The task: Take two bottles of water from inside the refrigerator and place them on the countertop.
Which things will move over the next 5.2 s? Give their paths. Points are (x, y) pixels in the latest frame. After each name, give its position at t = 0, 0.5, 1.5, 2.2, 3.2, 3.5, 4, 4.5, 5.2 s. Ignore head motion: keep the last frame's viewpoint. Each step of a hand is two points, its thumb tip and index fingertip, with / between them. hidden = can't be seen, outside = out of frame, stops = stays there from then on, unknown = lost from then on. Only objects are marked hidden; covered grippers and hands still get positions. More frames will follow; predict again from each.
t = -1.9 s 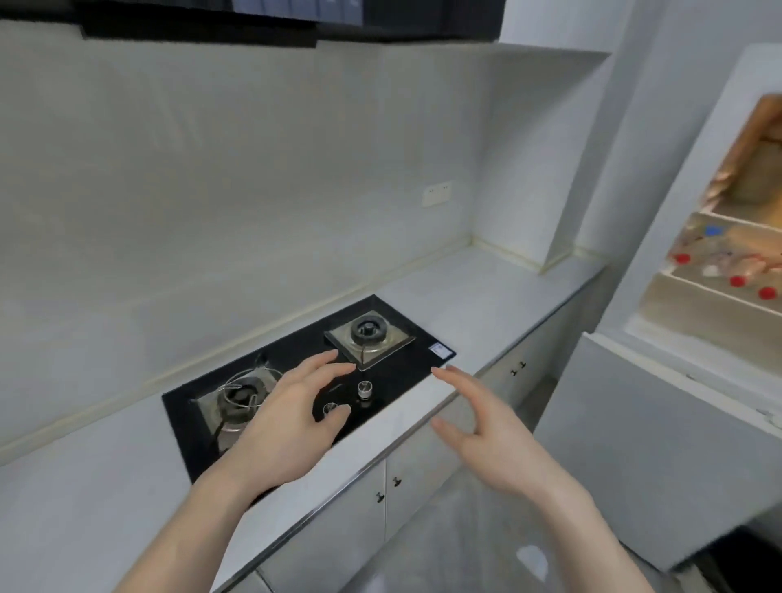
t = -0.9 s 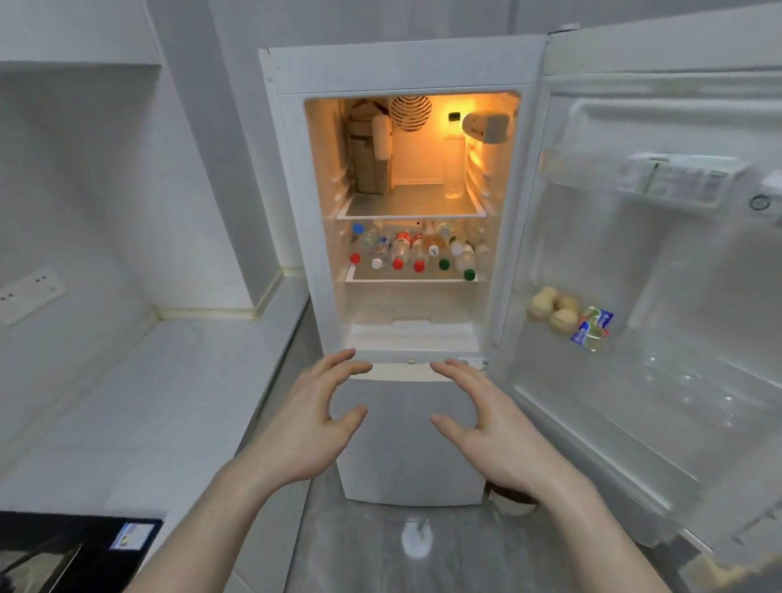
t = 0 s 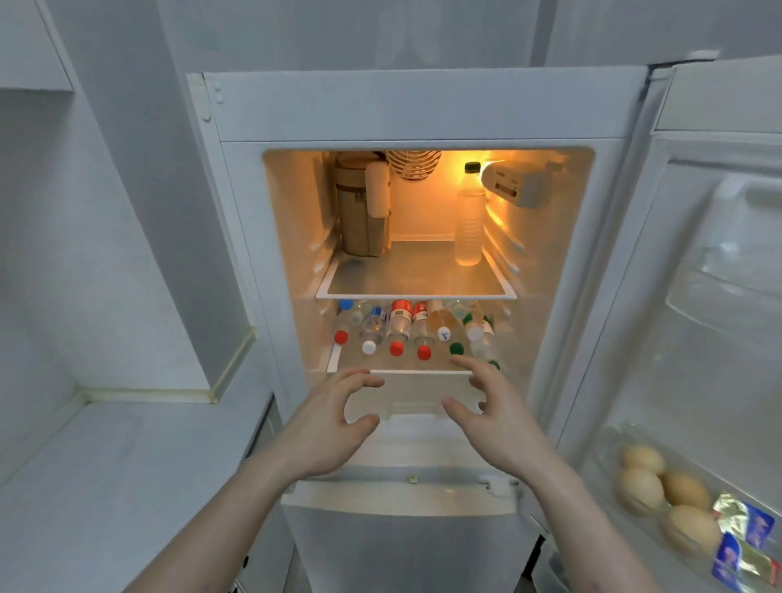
unlabeled bottle with green cap: (469, 220) (469, 220) (469, 229) (432, 266) (341, 478) outside outside hidden hidden
pale blue bottle with light blue cap: (459, 312) (459, 312) (458, 311) (451, 315) (457, 382) (398, 521) outside hidden hidden
left hand: (375, 411)/(384, 377) (423, 306)/(429, 290) (481, 186)/(469, 161) (420, 280)/(419, 264) (355, 432)/(355, 418) outside/(308, 579) outside unknown
right hand: (445, 396)/(448, 354) (461, 337)/(471, 313) (445, 306)/(458, 312) (445, 324)/(459, 326) (471, 369)/(478, 369) (400, 476)/(404, 476) outside unknown

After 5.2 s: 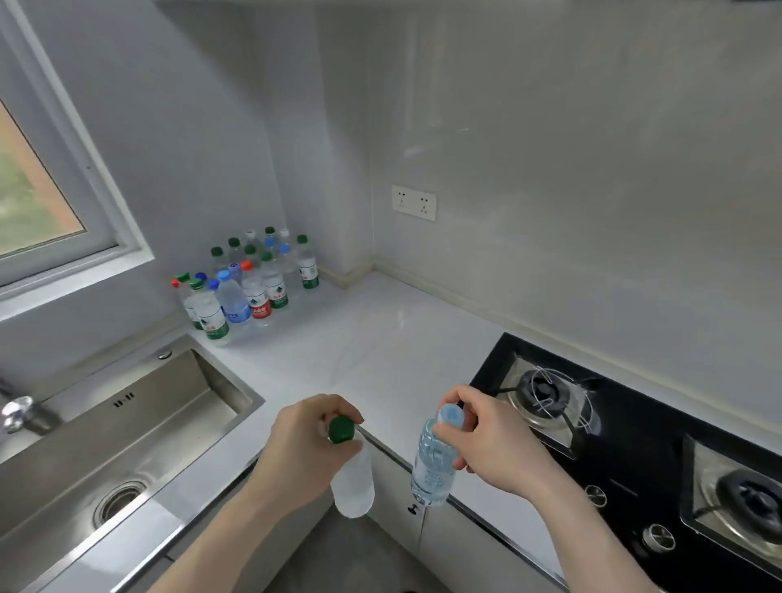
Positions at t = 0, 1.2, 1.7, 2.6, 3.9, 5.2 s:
unlabeled bottle with green cap: (352, 476) (219, 315) (192, 307) (202, 306) (197, 296) (203, 304)
pale blue bottle with light blue cap: (436, 459) (274, 295) (238, 289) (229, 278) (219, 291) (227, 294)
left hand: (350, 445)/(359, 428) (224, 310)/(222, 293) (200, 299)/(199, 286) (203, 299)/(207, 287) (201, 300)/(200, 283) (329, 335)/(344, 319)
right hand: (439, 422)/(445, 420) (278, 291)/(283, 288) (250, 285)/(252, 282) (240, 279)/(240, 275) (229, 294)/(231, 278) (364, 351)/(383, 324)

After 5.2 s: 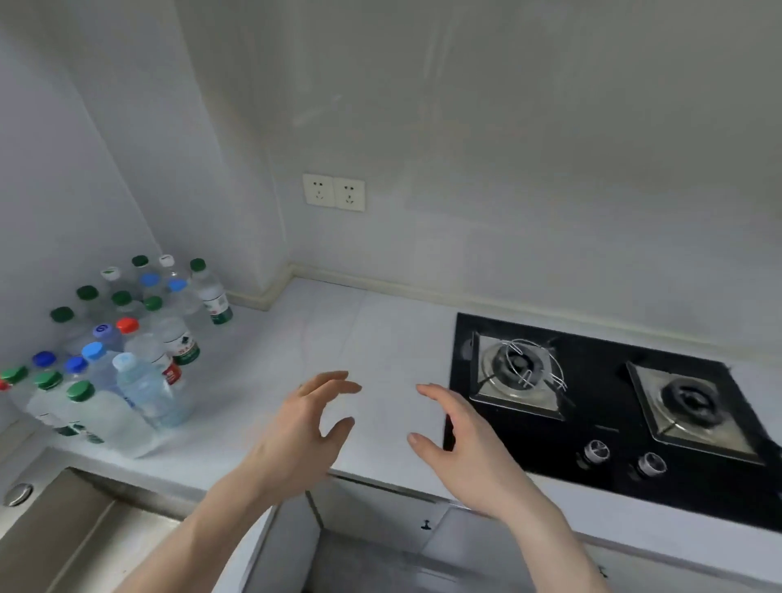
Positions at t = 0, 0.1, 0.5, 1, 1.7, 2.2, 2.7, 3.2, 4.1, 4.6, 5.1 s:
left hand: (348, 416)/(361, 387) (405, 442)/(419, 410) outside outside unknown
right hand: (413, 429)/(418, 381) (473, 462)/(478, 407) outside unknown

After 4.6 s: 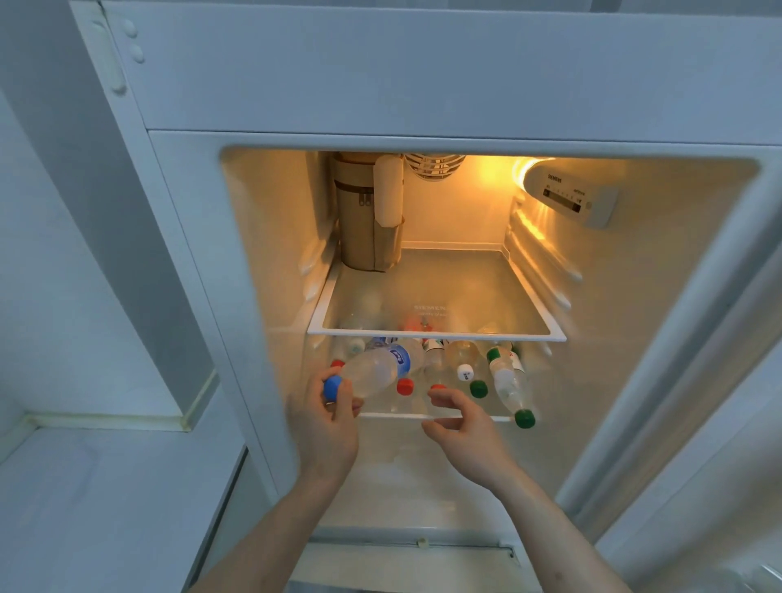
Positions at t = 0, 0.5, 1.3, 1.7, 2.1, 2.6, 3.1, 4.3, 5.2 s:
bottle with blue cap and blue label: (374, 369) (392, 402) (388, 451) (403, 494) outside outside hidden hidden hidden
bottle with white cap and green collar: (500, 368) (500, 368) (506, 354) (509, 388) (430, 540) outside hidden hidden hidden
left hand: (343, 379)/(344, 376) (364, 376)/(360, 373) (379, 396)/(361, 406) (389, 429)/(371, 438) (311, 561)/(294, 579) outside unknown
right hand: (425, 419)/(428, 393) (460, 378)/(479, 357) (513, 355)/(503, 360) (524, 420)/(531, 418) (457, 498)/(458, 506) outside unknown

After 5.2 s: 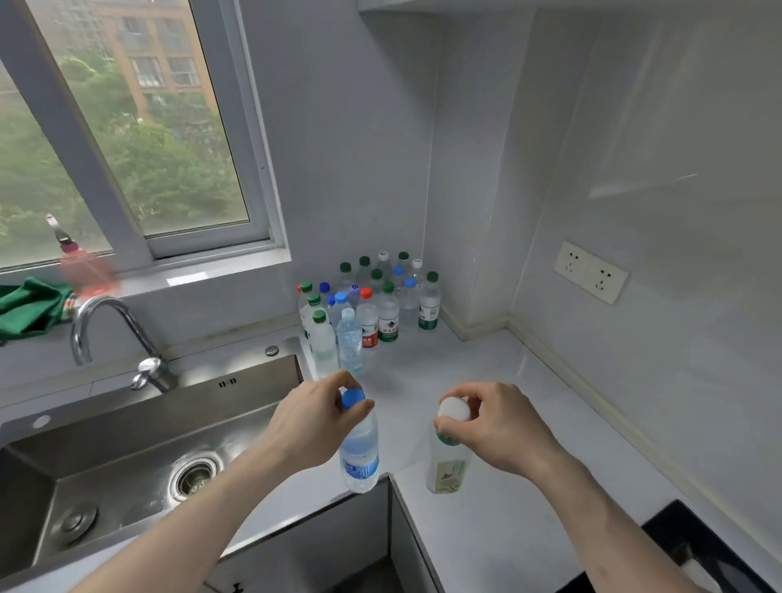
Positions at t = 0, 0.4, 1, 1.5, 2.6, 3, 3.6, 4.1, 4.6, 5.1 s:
bottle with blue cap and blue label: (358, 446) (373, 372) (380, 350) (375, 343) (375, 342) (379, 337) (372, 336) (372, 336) hidden hidden
bottle with white cap and green collar: (450, 451) (437, 396) (424, 370) (413, 354) (393, 333) (394, 333) (394, 333) (394, 333) hidden hidden
left hand: (371, 393)/(357, 393) (381, 335)/(371, 329) (385, 317)/(376, 311) (379, 306)/(369, 303) (371, 308)/(375, 303) (359, 324)/(373, 309) (400, 360)/(418, 338) (533, 581)/(583, 561) unknown
right hand: (437, 421)/(445, 412) (423, 364)/(431, 359) (413, 340)/(419, 336) (407, 325)/(410, 324) (398, 314)/(395, 301) (399, 334)/(403, 310) (450, 383)/(469, 354) outside unknown

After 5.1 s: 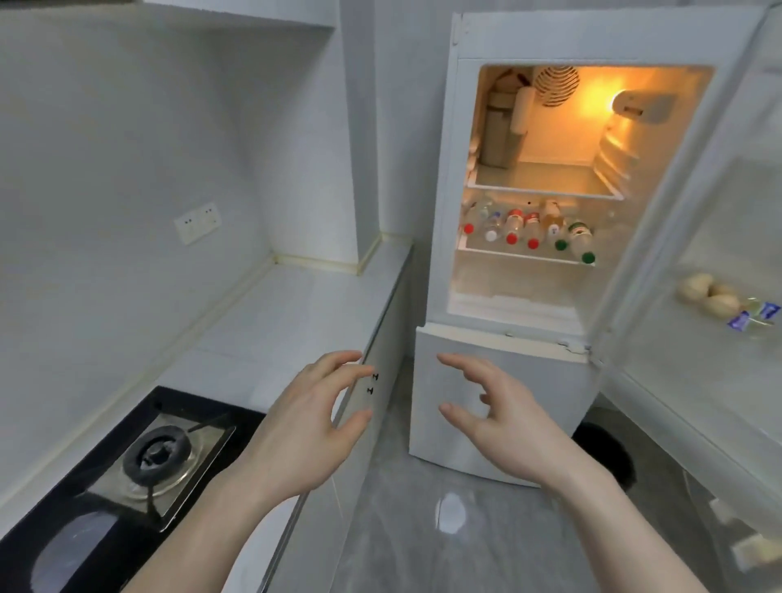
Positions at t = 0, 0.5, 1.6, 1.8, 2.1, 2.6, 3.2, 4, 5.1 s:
small clear bottle with pale blue cap: (484, 209) (484, 209) (484, 209) (484, 209) (484, 209) (488, 207) (483, 208) (481, 258) outside
amber drink bottle with white cap: (552, 219) (552, 219) (552, 219) (552, 219) (552, 219) (553, 219) (550, 219) (512, 248) (262, 503)
left hand: (366, 406)/(376, 368) (433, 294)/(444, 268) (522, 228)/(519, 216) (515, 222)/(506, 214) (516, 209)/(499, 209) (493, 209)/(490, 219) (488, 204)/(480, 203) (476, 232)/(470, 239) (202, 570)/outside
right hand: (444, 400)/(438, 353) (501, 298)/(505, 263) (562, 227)/(568, 211) (556, 221)/(564, 210) (557, 221)/(572, 213) (543, 218)/(559, 218) (548, 221)/(553, 221) (517, 228)/(514, 233) (220, 480)/(222, 482)

